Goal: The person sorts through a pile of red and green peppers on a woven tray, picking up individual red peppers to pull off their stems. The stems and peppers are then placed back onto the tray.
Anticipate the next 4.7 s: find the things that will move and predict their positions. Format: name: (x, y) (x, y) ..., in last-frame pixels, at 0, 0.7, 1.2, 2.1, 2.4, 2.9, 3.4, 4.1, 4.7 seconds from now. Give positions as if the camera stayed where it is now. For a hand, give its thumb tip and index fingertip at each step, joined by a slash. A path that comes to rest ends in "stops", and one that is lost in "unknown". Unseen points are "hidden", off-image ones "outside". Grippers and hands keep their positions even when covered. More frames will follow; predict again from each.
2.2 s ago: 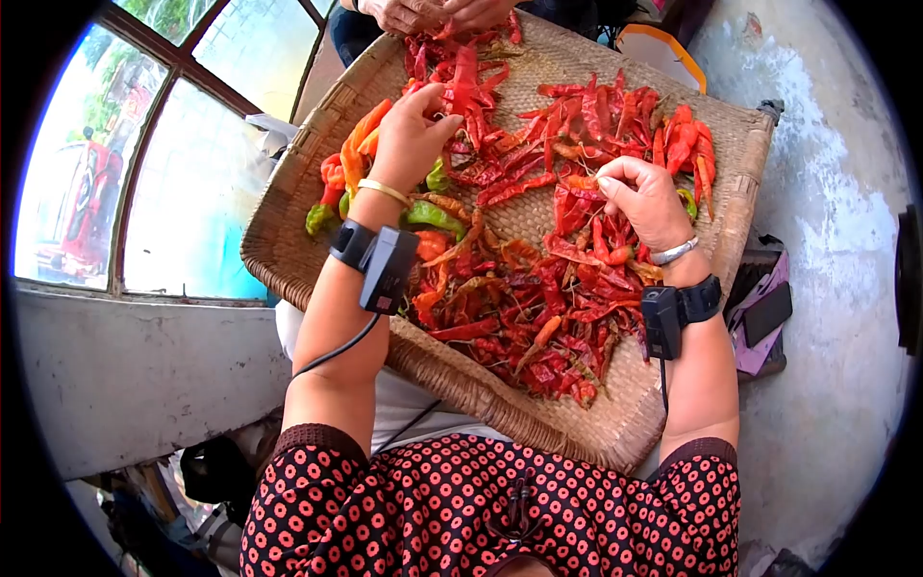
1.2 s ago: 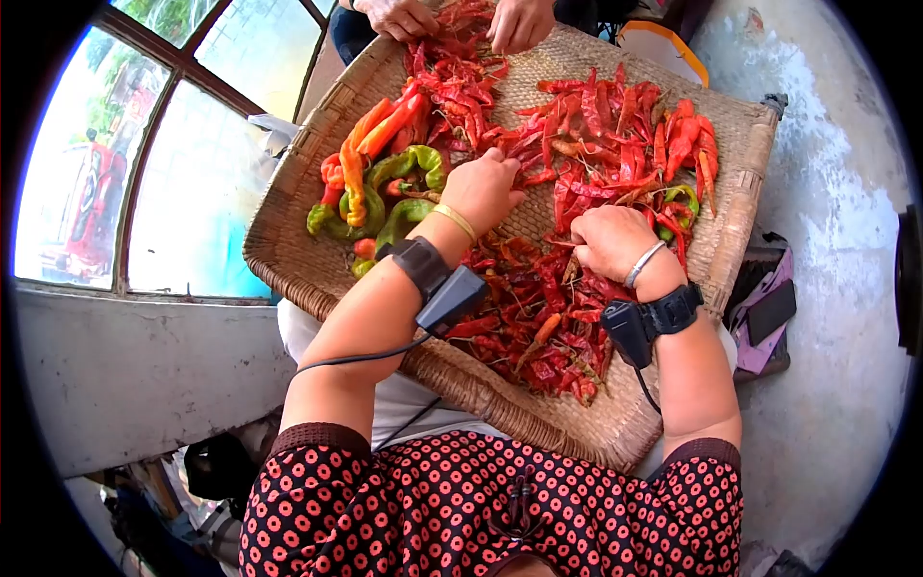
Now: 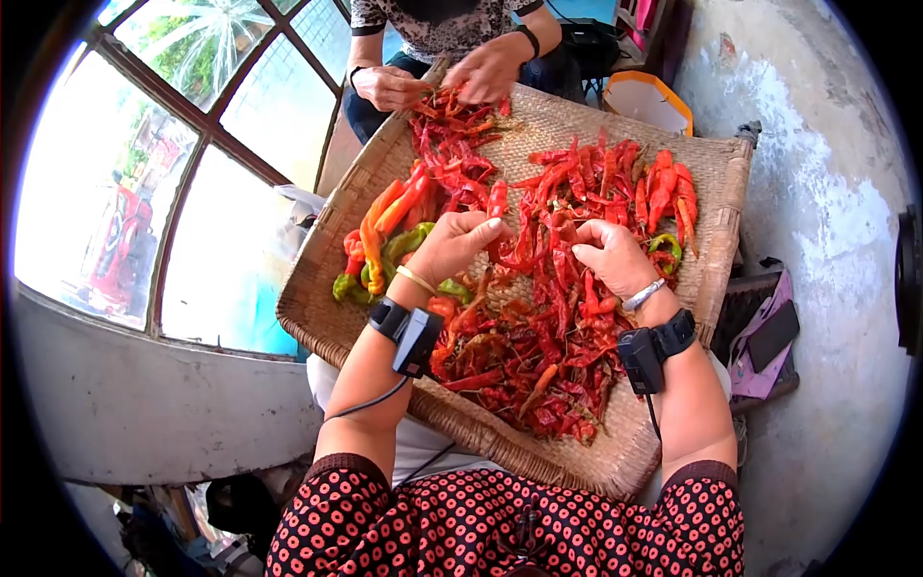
dried red chili pepper: (562, 228) (549, 238) (472, 178) (478, 176) (478, 176) hidden hidden hidden hidden
left hand: (499, 217)/(507, 232) (538, 245)/(543, 250) (475, 182)/(487, 195) (453, 179)/(456, 177) (530, 256)/(507, 253) (478, 198)/(479, 197) (513, 254)/(516, 245) (540, 255)/(550, 234) (513, 282)/(517, 275)
right hand: (574, 245)/(575, 239) (560, 251)/(561, 251) (558, 250)/(557, 251) (559, 255)/(561, 250) (557, 258)/(560, 254) (557, 258)/(559, 253) (559, 259)/(561, 255) (581, 260)/(580, 230) (573, 265)/(563, 251)

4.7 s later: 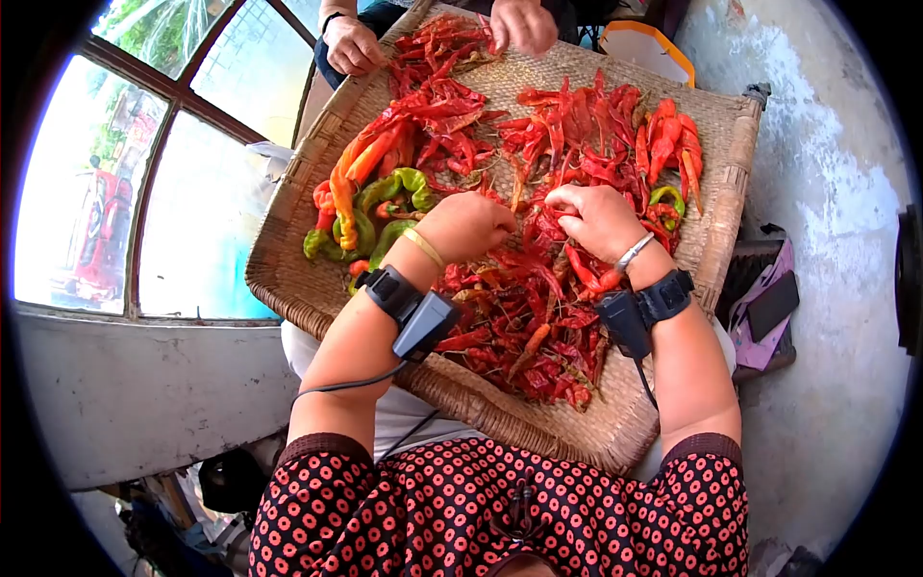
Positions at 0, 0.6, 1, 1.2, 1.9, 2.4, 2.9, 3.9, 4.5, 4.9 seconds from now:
wrinkled red chili pepper: (549, 213) (537, 207) (521, 169) hidden hidden hidden hidden hidden hidden hidden
small red chili pepper: hidden hidden hidden hidden (514, 195) (499, 79) hidden hidden hidden hidden
long orange-red chili pepper: hidden hidden hidden hidden hidden (573, 177) (553, 183) (552, 130) stops
left hand: (501, 232)/(505, 225) (532, 218)/(534, 205) (500, 176)/(498, 181) (442, 127)/(431, 114) (504, 213)/(497, 217) (453, 118)/(458, 113) (537, 231)/(540, 229) (467, 150)/(475, 152) (509, 215)/(511, 196) (491, 185)/(497, 174)
right hand: (569, 215)/(557, 198) (549, 210)/(541, 194) (560, 192)/(563, 174) (549, 221)/(551, 201) (562, 187)/(564, 182) (563, 180)/(558, 180) (557, 181)/(550, 182) (561, 181)/(575, 147) (560, 235)/(570, 226) (565, 226)/(573, 214)

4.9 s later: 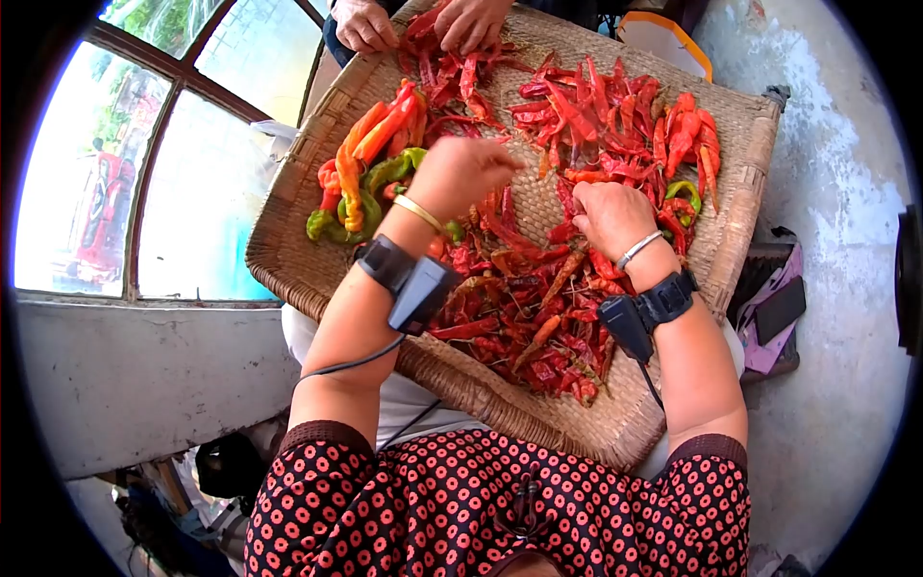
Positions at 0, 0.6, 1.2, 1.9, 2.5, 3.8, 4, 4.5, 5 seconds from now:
crinkled red chili pepper: hidden hidden hidden hidden hidden hidden hidden (583, 199) (564, 185)
left hand: (506, 169)/(512, 159) (499, 243)/(510, 228) (496, 223)/(500, 214) (495, 163)/(485, 159) (514, 216)/(498, 208) (560, 295)/(567, 283) (566, 307)/(583, 302) (510, 216)/(511, 208) (528, 186)/(526, 175)
right hand: (580, 216)/(588, 203) (575, 197)/(576, 194) (578, 177)/(583, 185) (573, 182)/(571, 183) (569, 191)/(566, 186) (573, 217)/(575, 214) (591, 196)/(592, 196) (607, 198)/(604, 187) (583, 177)/(582, 173)

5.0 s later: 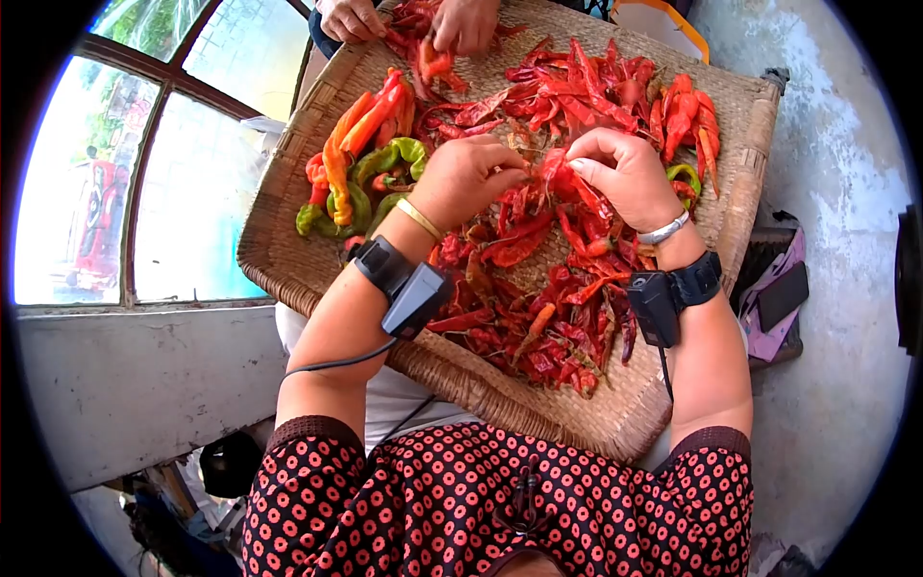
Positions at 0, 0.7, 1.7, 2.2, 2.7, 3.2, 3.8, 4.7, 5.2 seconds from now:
crinkled red chili pepper: (557, 170) (544, 164) (501, 103) hidden hidden hidden hidden hidden hidden
left hand: (519, 172)/(517, 160) (537, 167)/(540, 160) (478, 103)/(508, 115) (489, 130)/(486, 115) (514, 191)/(521, 180) (504, 150)/(502, 133) (545, 191)/(548, 176) (504, 150)/(499, 143) (505, 184)/(501, 177)
right hand: (576, 161)/(575, 157) (559, 183)/(557, 157) (564, 205)/(560, 176) (565, 204)/(565, 187) (571, 206)/(571, 189) (572, 196)/(575, 189) (562, 182)/(562, 178) (552, 206)/(554, 193) (553, 230)/(555, 218)

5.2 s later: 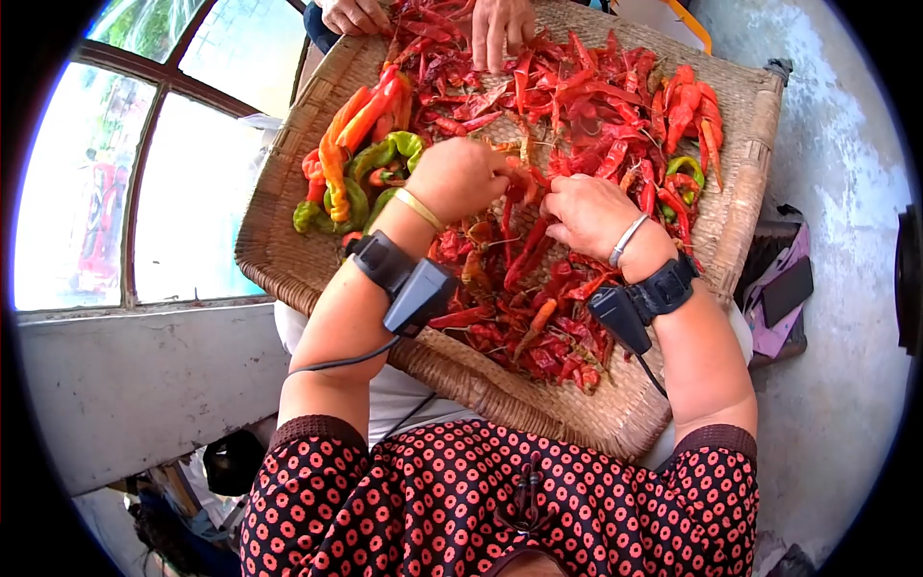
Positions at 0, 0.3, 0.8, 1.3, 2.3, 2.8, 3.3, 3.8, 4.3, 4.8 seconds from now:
left hand: (504, 178)/(500, 170) (446, 102)/(440, 88) (513, 159)/(508, 148) (485, 125)/(481, 114) (457, 106)/(455, 103) (502, 145)/(498, 138) (500, 194)/(484, 179) (526, 202)/(521, 174) (484, 114)/(480, 90) (548, 176)/(539, 169)
right hand: (554, 224)/(555, 212) (554, 219)/(556, 209) (557, 216)/(558, 203) (554, 216)/(555, 204) (560, 165)/(561, 156) (560, 170)/(559, 164) (536, 293)/(513, 269) (568, 199)/(568, 181) (546, 219)/(544, 196) (555, 171)/(540, 148)

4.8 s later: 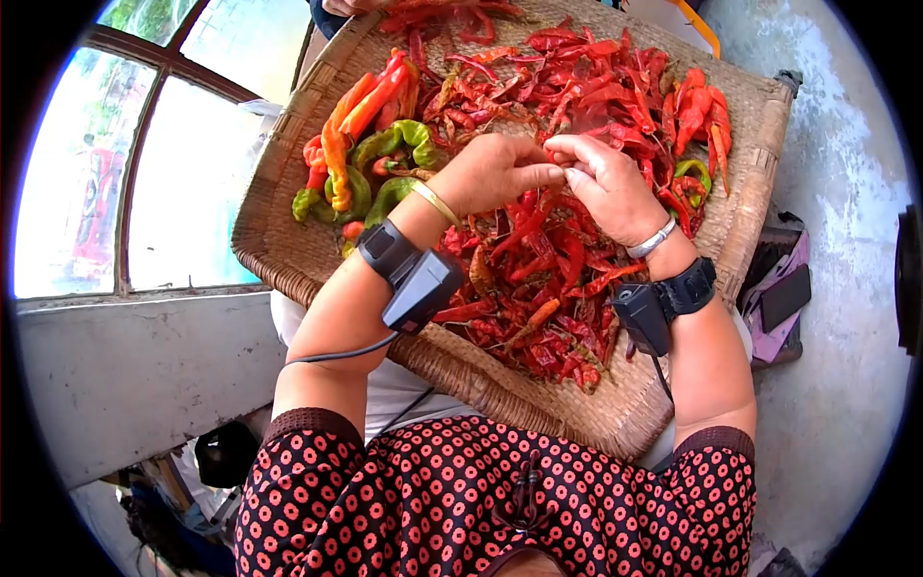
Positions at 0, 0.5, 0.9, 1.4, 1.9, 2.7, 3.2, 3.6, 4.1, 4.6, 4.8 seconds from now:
dried orange chili pepper: (560, 157) (541, 131) hidden hidden hidden hidden hidden hidden hidden hidden hidden
slender red chili pepper: hidden hidden hidden (557, 132) (439, 62) hidden hidden hidden hidden hidden hidden
long red chili pepper: hidden hidden hidden hidden hidden hidden (544, 154) (541, 98) (525, 60) hidden hidden
bright red chili pepper: hidden hidden hidden hidden hidden hidden hidden hidden hidden (569, 151) (469, 58)
left hand: (559, 172)/(548, 164) (531, 139)/(532, 148) (506, 111)/(510, 107) (560, 169)/(564, 169) (468, 71)/(479, 87) (434, 57)/(439, 59) (526, 125)/(529, 134) (545, 171)/(547, 171) (526, 129)/(530, 127) (567, 204)/(568, 197) (499, 88)/(505, 82)
right hand: (567, 168)/(552, 143) (572, 155)/(565, 114) (546, 216)/(538, 205) (559, 166)/(560, 162) (569, 186)/(552, 160) (538, 197)/(543, 184) (553, 181)/(557, 175) (559, 174)/(557, 167) (574, 253)/(554, 233) (554, 154)/(549, 163) (577, 206)/(584, 195)

